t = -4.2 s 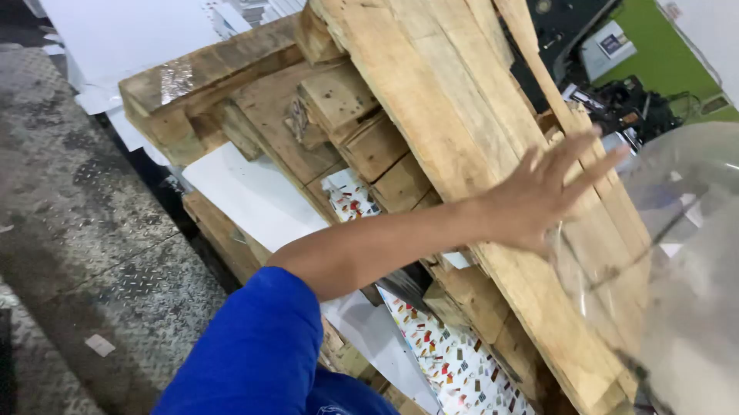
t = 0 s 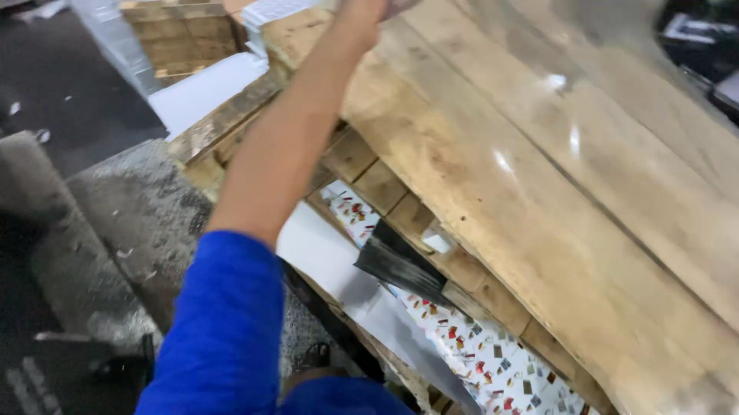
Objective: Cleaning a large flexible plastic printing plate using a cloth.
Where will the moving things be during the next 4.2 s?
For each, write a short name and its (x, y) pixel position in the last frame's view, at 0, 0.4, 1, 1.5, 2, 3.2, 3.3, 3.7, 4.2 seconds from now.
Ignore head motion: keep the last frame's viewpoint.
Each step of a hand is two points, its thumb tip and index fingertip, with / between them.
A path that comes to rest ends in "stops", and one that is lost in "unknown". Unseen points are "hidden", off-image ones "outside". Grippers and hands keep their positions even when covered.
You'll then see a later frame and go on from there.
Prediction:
large transparent plastic printing plate: (577, 161) (482, 197) (567, 190) (593, 206) (608, 224) (717, 284) (708, 289) (682, 311) (702, 328)
dark cleaning cloth: hidden hidden (712, 301) outside (689, 410) outside outside outside outside
left hand: (371, 42)/(382, 33) (256, 7)/(271, 4) (494, 186)/(530, 166) (492, 253)/(516, 235) (572, 334)/(599, 283) (738, 367)/(725, 293) outside/(722, 291) (720, 367)/(697, 286) (725, 361)/(711, 285)

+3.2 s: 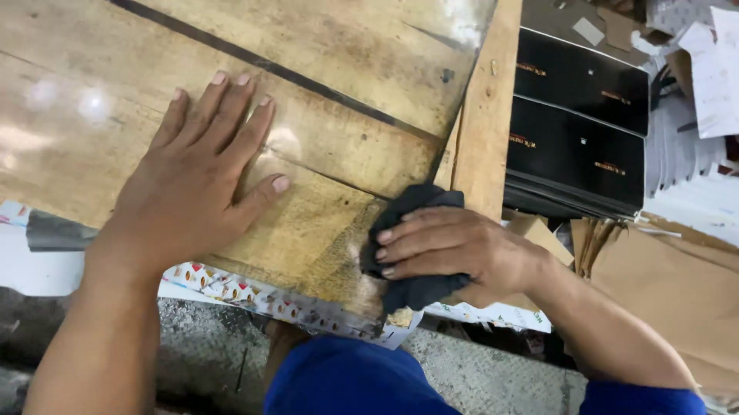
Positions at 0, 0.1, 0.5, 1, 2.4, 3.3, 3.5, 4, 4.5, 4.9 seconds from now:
large transparent plastic printing plate: (219, 92) (215, 102) (223, 141) (261, 151) (192, 71) (227, 41) (222, 40) (173, 56) (100, 84) (87, 101)
dark cleaning cloth: (413, 248) (421, 229) (430, 191) (436, 221) (448, 190) (455, 193) (517, 78) (420, 10) (278, 25) outside
left hand: (281, 182)/(266, 99) (285, 183)/(266, 98) (274, 189)/(247, 102) (292, 179)/(252, 94) (299, 187)/(270, 88) (312, 169)/(291, 78) (300, 157)/(282, 74) (239, 121)/(196, 50) (82, 146)/(40, 16) (114, 150)/(47, 22)
right hand: (420, 269)/(399, 251) (427, 257)/(412, 242) (427, 229)/(413, 215) (440, 246)/(422, 223) (450, 201)/(429, 185) (445, 191)/(437, 183) (499, 81)/(508, 66) (380, 59)/outside (250, 82)/(245, 62) (202, 41)/outside

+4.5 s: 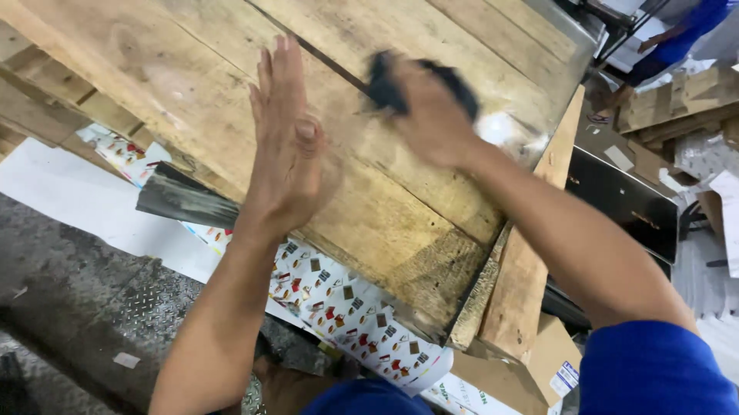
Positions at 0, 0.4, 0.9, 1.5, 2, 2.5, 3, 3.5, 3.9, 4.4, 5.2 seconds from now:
large transparent plastic printing plate: (318, 92) (304, 100) (309, 107) (333, 117) (366, 124) (381, 157) (376, 150) (381, 148) (375, 154) (377, 157) (389, 163)
dark cleaning cloth: (416, 86) (403, 56) (416, 126) (457, 180) (535, 114) (457, 277) (444, 235) (395, 255) (386, 258) (465, 312) (479, 320)
left hand: (303, 125)/(294, 45) (317, 133)/(295, 49) (325, 132)/(306, 59) (343, 133)/(336, 70) (374, 138)/(355, 87) (370, 153)/(357, 113) (379, 146)/(355, 108) (372, 144)/(348, 108) (365, 146)/(344, 111) (367, 154)/(347, 115) (384, 151)/(364, 127)
right hand: (379, 119)/(381, 105) (358, 84)/(371, 30) (400, 159)/(384, 116) (445, 203)/(428, 153) (508, 148)/(500, 116) (453, 317)/(407, 284) (444, 266)/(421, 244) (412, 293)/(350, 262) (404, 301)/(349, 266) (454, 344)/(445, 317) (487, 347)/(474, 316)

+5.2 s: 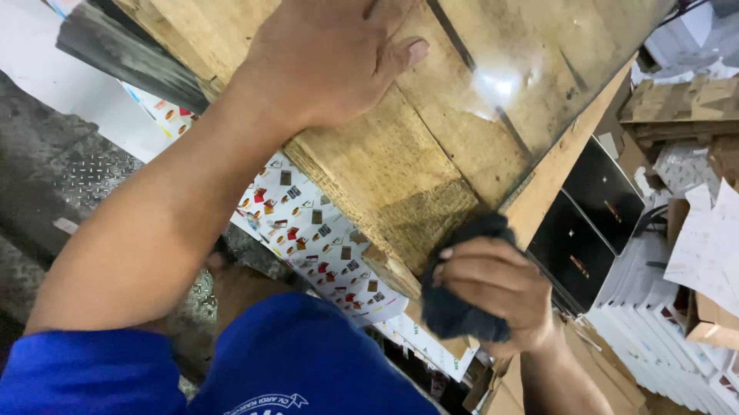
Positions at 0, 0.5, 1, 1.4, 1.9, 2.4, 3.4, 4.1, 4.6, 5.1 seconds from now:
large transparent plastic printing plate: (416, 69) (407, 71) (402, 70) (375, 27) outside outside outside outside outside outside
dark cleaning cloth: (464, 279) (492, 239) (492, 245) (459, 269) (602, 195) (623, 16) outside outside outside (558, 18)
left hand: (417, 46)/(395, 8) (415, 38)/(382, 12) (415, 47)/outside (400, 74)/outside outside (282, 25)/outside outside outside unknown
right hand: (467, 308)/(459, 274) (477, 293)/(468, 248) (487, 282)/(480, 246) (451, 301)/(441, 263) (626, 187)/(618, 167) (583, 15)/outside (547, 14)/outside outside (470, 15)/outside (530, 23)/outside

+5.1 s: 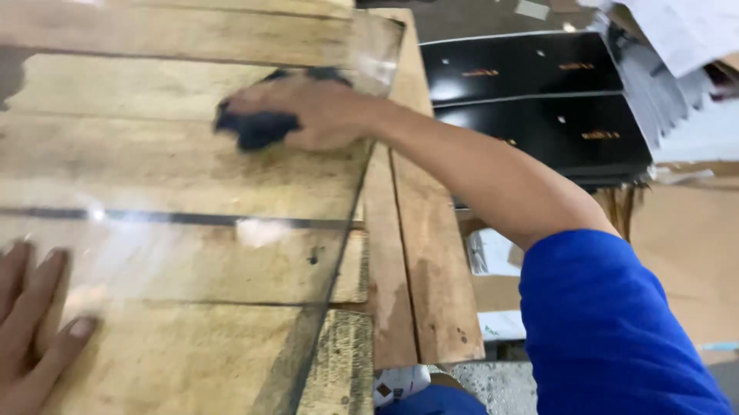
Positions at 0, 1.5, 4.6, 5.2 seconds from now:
large transparent plastic printing plate: (139, 213) outside (42, 306) (90, 287)
dark cleaning cloth: (271, 113) (189, 111) (316, 46) (322, 98)
left hand: (93, 336)/(82, 313) (71, 336)/(37, 271) outside (41, 336)/outside
right hand: (256, 142)/(228, 100) (183, 143)/(146, 99) (324, 61)/(316, 58) (327, 112)/(306, 84)

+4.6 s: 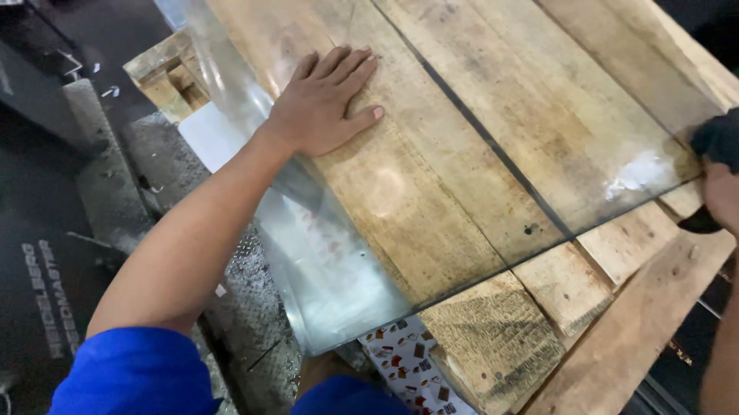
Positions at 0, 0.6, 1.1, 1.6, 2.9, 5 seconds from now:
large transparent plastic printing plate: (410, 115) (421, 129) (417, 118) (416, 123) (393, 131) (383, 65)
dark cleaning cloth: (721, 141) (708, 191) (735, 166) (668, 203) (617, 209) (263, 20)
left hand: (376, 111)/(370, 57) (385, 128)/(381, 74) (381, 121)/(377, 71) (378, 128)/(373, 75) (381, 125)/(374, 75) (391, 220)/(421, 166)
right hand: (708, 157)/(701, 147) (697, 205)/(710, 168) (733, 167)/outside (647, 215)/(650, 185) (624, 228)/(612, 201) (256, 47)/(253, 18)

